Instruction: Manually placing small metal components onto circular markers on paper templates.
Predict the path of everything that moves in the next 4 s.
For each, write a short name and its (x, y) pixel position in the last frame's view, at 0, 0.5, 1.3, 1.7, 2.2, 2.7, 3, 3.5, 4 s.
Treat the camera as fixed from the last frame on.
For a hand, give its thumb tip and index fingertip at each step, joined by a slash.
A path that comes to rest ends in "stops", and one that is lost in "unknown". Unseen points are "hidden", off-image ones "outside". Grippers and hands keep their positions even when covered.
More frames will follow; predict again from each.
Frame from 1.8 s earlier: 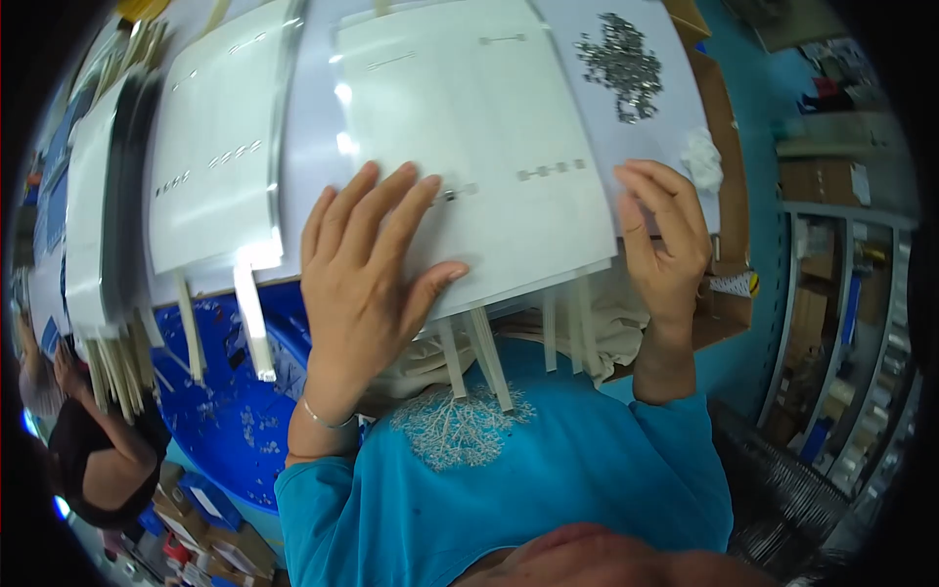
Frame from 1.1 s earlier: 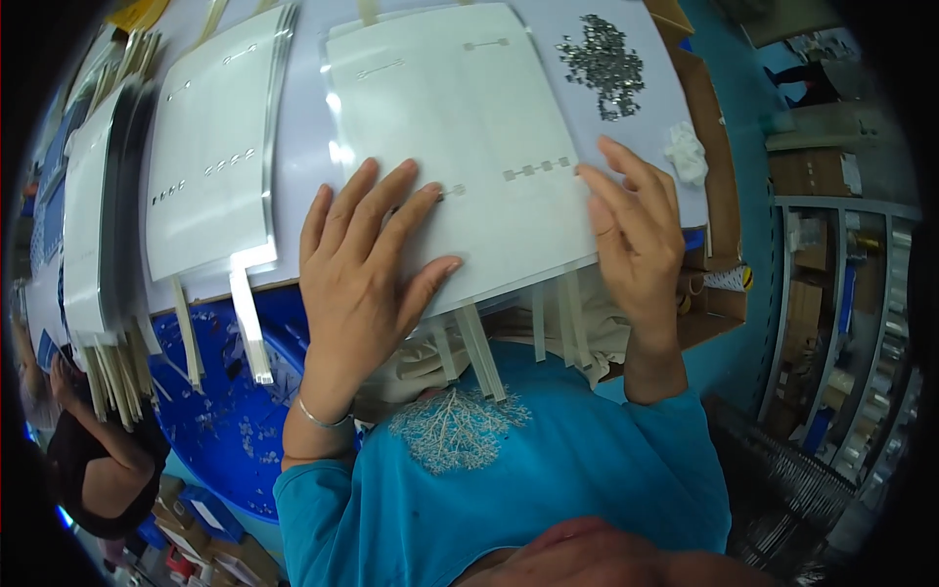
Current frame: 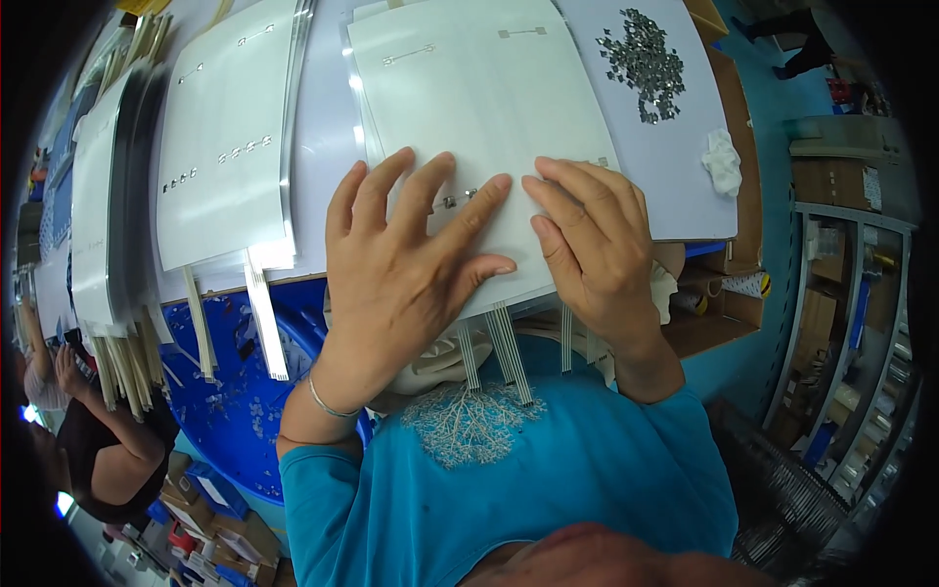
small square metal dome: hidden hidden (661, 160) (657, 171) (640, 179) (641, 180) (642, 180) (642, 180) (622, 188)
left hand: (506, 259)/(500, 180) (433, 279)/(419, 210) (473, 258)/(459, 179) (475, 263)/(459, 186) (477, 266)/(461, 177) (485, 266)/(476, 182) stops
right hand: (540, 217)/(532, 181) (546, 220)/(539, 181) (673, 180)/(678, 159) (659, 174)/(665, 171) (644, 201)/(645, 181) (566, 219)/(549, 188) (625, 203)/(631, 185) (663, 199)/(671, 177) (628, 215)/(622, 186)

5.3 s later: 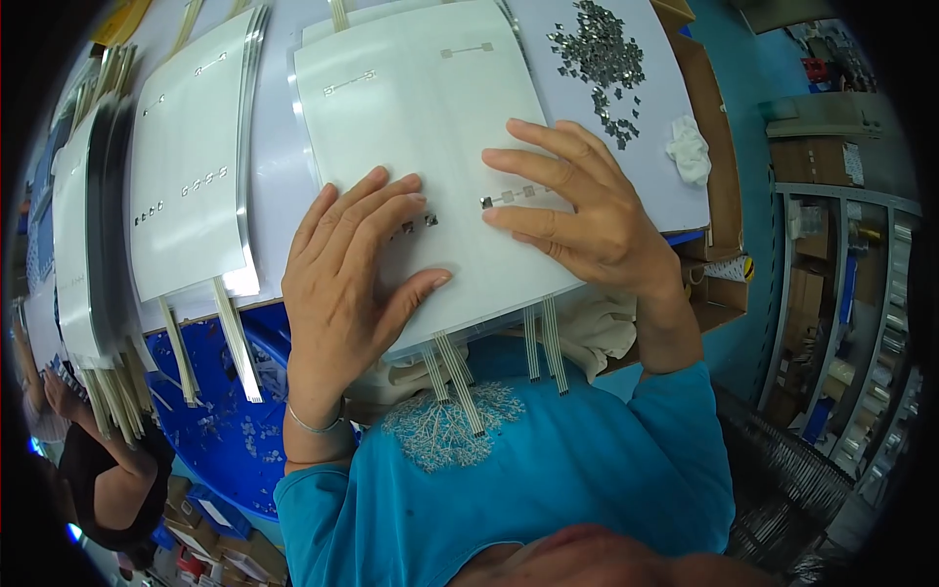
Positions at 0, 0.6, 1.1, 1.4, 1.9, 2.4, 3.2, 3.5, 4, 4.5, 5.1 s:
small square metal dome: hidden hidden hidden (595, 160) (592, 159) (548, 183) (549, 193) (540, 194) (525, 197) (508, 200) (513, 198)
left hand: (443, 271)/(417, 199) (475, 272)/(473, 211) (471, 271)/(476, 191) (470, 278)/(483, 203) (475, 278)/(475, 197) (478, 272)/(481, 200) (486, 273)/(484, 203) (488, 273)/(484, 200) (486, 275)/(479, 189) (481, 278)/(468, 193) (484, 273)/(469, 188)
right hand: (513, 234)/(492, 201) (520, 216)/(519, 182) (605, 141)/(612, 115) (615, 176)/(622, 154) (605, 185)/(610, 163) (568, 210)/(565, 179) (558, 201)/(556, 180) (554, 209)/(560, 195) (543, 255)/(539, 221) (536, 243)/(517, 195) (568, 233)/(552, 199)

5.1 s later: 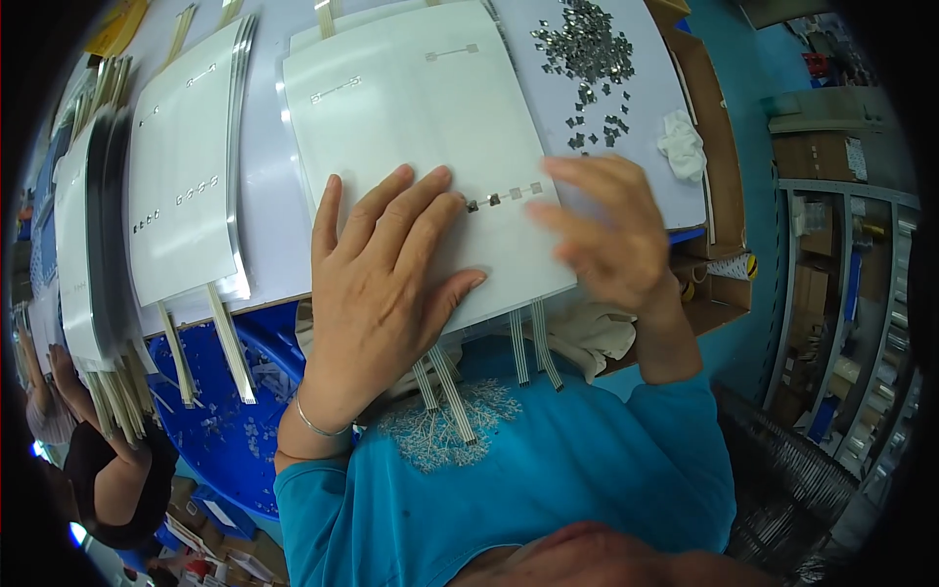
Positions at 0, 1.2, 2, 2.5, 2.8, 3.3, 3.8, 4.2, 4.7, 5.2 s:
small square metal dome: hidden (615, 179) (517, 197) stops
small square metal dome: hidden hidden hidden (621, 181) (614, 178) (555, 193) (519, 190) stops
left hand: (471, 277)/(452, 192) (490, 283)/(485, 189) (491, 286)/(484, 185) (499, 285)/(487, 180) (506, 282)/(505, 189) (506, 274)/(497, 176) (508, 277)/(496, 178) (519, 267)/(535, 188) (467, 286)/(484, 204) (411, 239)/(416, 169)
right hand: (554, 236)/(536, 202) (612, 212)/(618, 182) (540, 232)/(531, 189) (577, 235)/(587, 189) (619, 203)/(624, 177) (574, 228)/(574, 189) (550, 233)/(544, 198) (555, 237)/(557, 203) (554, 231)/(550, 206) (573, 226)/(572, 200)

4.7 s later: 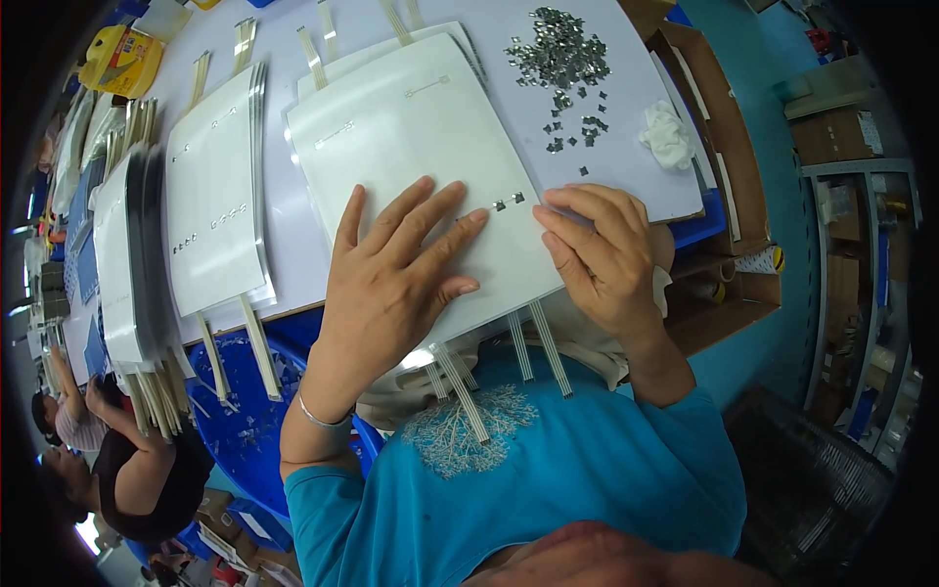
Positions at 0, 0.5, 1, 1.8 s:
left hand: (471, 290)/(480, 214) (416, 250)/(414, 187) (399, 269)/(383, 217) (416, 280)/(381, 226)
right hand: (550, 234)/(541, 210) (568, 227)/(562, 202) (516, 249)/(500, 213) (475, 280)/(460, 250)

